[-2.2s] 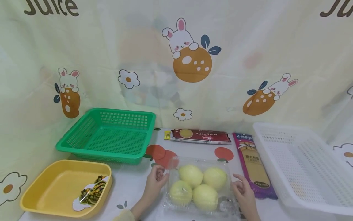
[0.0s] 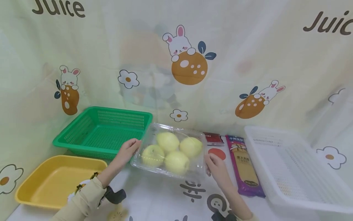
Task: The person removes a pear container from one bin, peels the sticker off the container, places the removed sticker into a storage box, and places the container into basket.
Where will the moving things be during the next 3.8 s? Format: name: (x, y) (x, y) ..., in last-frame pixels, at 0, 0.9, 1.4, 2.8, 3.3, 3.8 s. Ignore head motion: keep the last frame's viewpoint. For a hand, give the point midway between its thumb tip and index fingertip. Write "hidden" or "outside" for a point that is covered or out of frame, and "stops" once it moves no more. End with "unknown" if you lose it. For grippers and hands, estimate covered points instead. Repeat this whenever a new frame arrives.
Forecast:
clear plastic container of pears: (170, 152) (126, 126) (113, 126) (107, 139) stops
left hand: (147, 144) (107, 116) (94, 117) unknown
right hand: (210, 157) (163, 132) (148, 131) (137, 144) (135, 139) (149, 122)

